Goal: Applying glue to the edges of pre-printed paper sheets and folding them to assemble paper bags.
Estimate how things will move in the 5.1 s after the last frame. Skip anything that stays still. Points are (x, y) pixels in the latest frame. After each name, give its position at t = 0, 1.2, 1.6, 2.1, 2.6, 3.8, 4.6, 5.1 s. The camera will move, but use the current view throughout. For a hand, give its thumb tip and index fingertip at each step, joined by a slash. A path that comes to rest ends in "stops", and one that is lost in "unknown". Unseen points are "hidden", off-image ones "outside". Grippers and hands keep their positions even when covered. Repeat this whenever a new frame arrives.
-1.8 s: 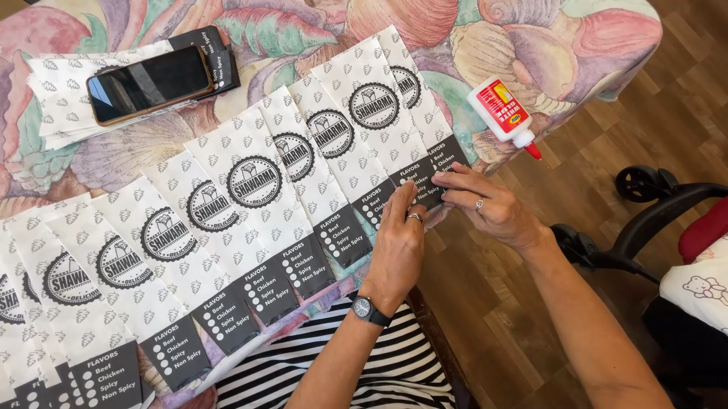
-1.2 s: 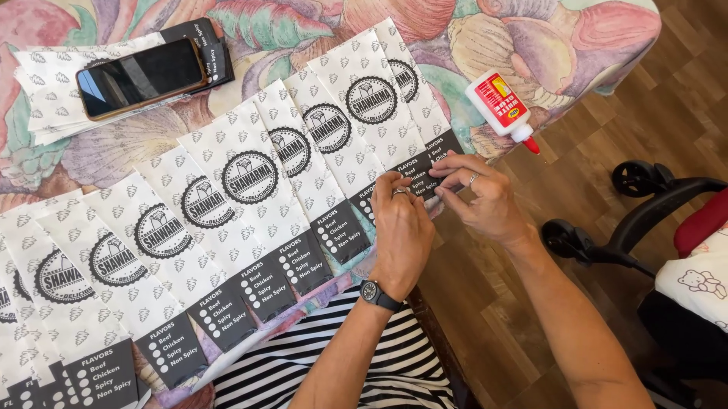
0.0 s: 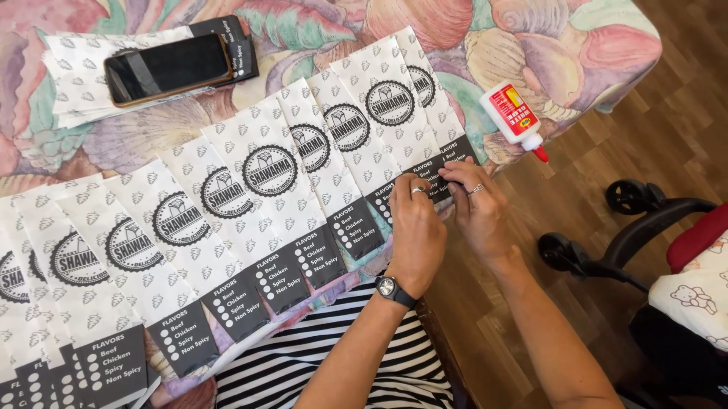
white glue bottle with red cap: (513, 115) (513, 115) (513, 115) (513, 115) (513, 115) (527, 96) (538, 62) (532, 55)
left hand: (428, 207)/(431, 202) (404, 235)/(399, 235) (400, 234)/(396, 235) (398, 228)/(397, 236) (397, 231)/(396, 228) (395, 221)/(394, 213) stops
right hand: (447, 179)/(444, 178) (419, 218)/(416, 218) (417, 217)/(413, 217) (413, 214)/(421, 216) (420, 205)/(418, 203) (518, 135)/(534, 83) (528, 72)/(513, 53) (515, 77)/(500, 57)

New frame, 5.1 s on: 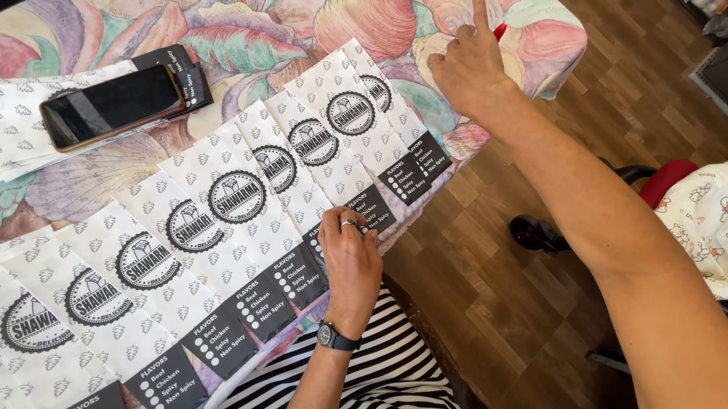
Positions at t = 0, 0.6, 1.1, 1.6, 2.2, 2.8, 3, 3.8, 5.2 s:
left hand: (368, 234)/(363, 224) (373, 237)/(365, 233) (366, 238)/(365, 236) (325, 278)/(328, 269) (342, 282)/(334, 274) (330, 278)/(338, 278) (339, 269)/(338, 278) (340, 266)/(336, 268) (300, 318)/(300, 305)
right hand: (462, 80)/(445, 63) (380, 224)/(378, 213) (395, 211)/(378, 209) (379, 241)/(370, 230) (362, 264)/(354, 256) (361, 257)/(355, 258) (353, 255)/(361, 255) (353, 244)/(345, 238) (332, 288)/(326, 287)

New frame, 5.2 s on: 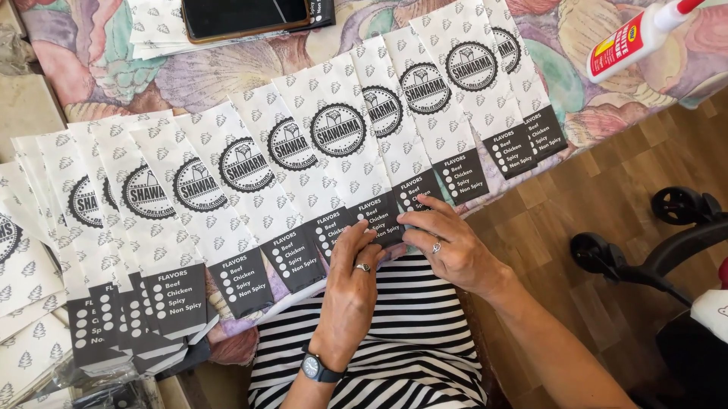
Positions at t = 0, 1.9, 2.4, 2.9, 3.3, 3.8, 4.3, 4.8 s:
left hand: (373, 256)/(376, 243) (329, 263)/(335, 254) (337, 264)/(338, 252) (340, 264)/(336, 251) (339, 268)/(334, 255) (330, 272)/(330, 256) (335, 274)/(334, 273) (330, 263)/(320, 259)

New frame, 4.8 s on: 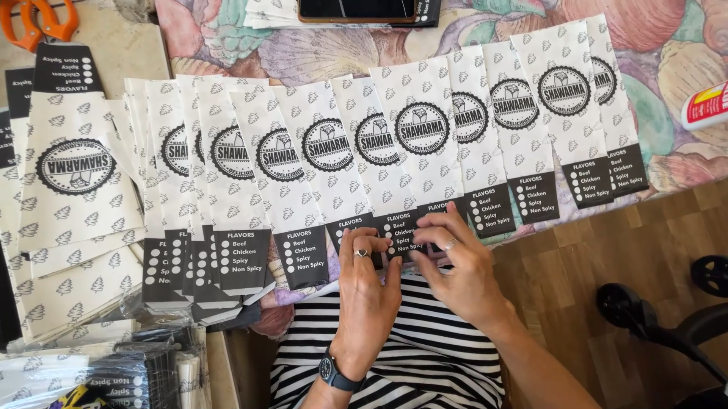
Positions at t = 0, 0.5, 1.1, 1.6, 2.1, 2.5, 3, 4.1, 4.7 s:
left hand: (390, 257)/(385, 250) (399, 254)/(392, 241) (350, 282)/(349, 262) (347, 281)/(344, 270) (330, 283)/(343, 278) (337, 281)/(343, 281) (346, 283)/(345, 276) (343, 266)/(343, 265) (344, 266)/(339, 254)
right hand: (413, 251)/(416, 243) (427, 247)/(417, 240) (370, 278)/(363, 260) (377, 268)/(374, 265) (379, 270)/(375, 265) (385, 267)/(377, 269) (383, 269)/(377, 268) (375, 255)/(367, 249) (366, 260)/(369, 248)

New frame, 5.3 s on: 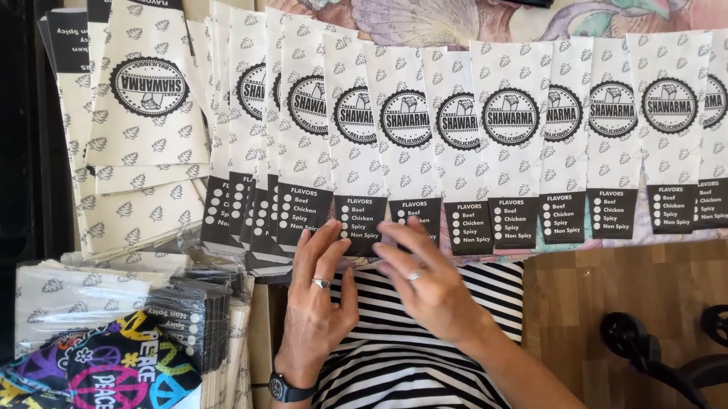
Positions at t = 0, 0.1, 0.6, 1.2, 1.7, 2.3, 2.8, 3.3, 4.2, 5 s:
printed shawarma paper bag: (715, 132) (715, 132) (715, 132) (715, 132) (715, 132) (715, 132) (715, 132) (715, 132) (715, 132) (685, 150)
printed shawarma paper bag: (670, 132) (670, 132) (670, 132) (670, 132) (670, 132) (670, 132) (670, 132) (670, 132) (670, 132) (648, 129)
printed shawarma paper bag: (613, 137) (613, 137) (613, 137) (613, 137) (613, 137) (613, 137) (613, 137) (613, 137) (613, 137) (593, 135)
left hand: (346, 267)/(348, 241) (349, 268)/(351, 239) (339, 261)/(346, 247) (339, 265)/(345, 256) (343, 255)/(345, 259) (333, 251)/(339, 233) (340, 246)/(329, 230) (347, 248)/(317, 226) (337, 245)/(342, 234) (394, 189)/(354, 151)
right hand: (383, 263)/(379, 243) (368, 265)/(365, 243) (367, 262)/(371, 248) (371, 260)/(372, 258) (373, 254)/(378, 254) (383, 248)/(372, 238) (375, 249)/(373, 236) (372, 249)/(373, 242) (407, 253)/(398, 239) (635, 156)/(717, 121)

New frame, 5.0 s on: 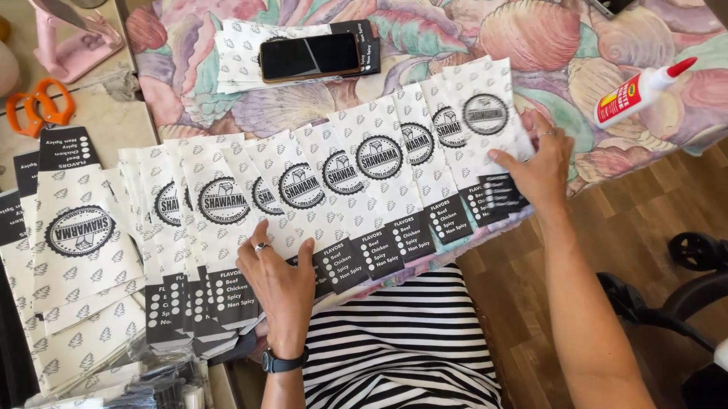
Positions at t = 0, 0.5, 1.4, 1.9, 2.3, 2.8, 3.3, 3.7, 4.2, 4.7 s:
printed shawarma paper bag: (490, 134) (454, 152) stops
printed shawarma paper bag: (425, 166) (409, 172) (418, 173) stops
printed shawarma paper bag: (387, 177) (371, 183) (391, 183) stops
printed shawarma paper bag: (349, 195) (335, 192) hidden hidden hidden hidden hidden hidden hidden hidden
printed shawarma paper bag: (274, 216) (307, 195) (348, 185) stops
left hand: (310, 246)/(265, 227) (341, 219)/(309, 191) (360, 211)/(336, 197) (356, 211)/(337, 197) (356, 210)/(337, 200) (356, 209)/(335, 196) (357, 210)/(337, 202) (356, 209)/(336, 195) (357, 223)/(344, 230) (239, 286)/(194, 282)
right hand: (491, 156)/(534, 114) (434, 191)/(432, 163) (623, 180)/(627, 184) (611, 173)/(619, 170) (612, 173)/(622, 172) (608, 174)/(625, 172) (611, 174)/(635, 177) (611, 173)/(637, 172) (608, 186)/(645, 187) (519, 214)/(547, 200)

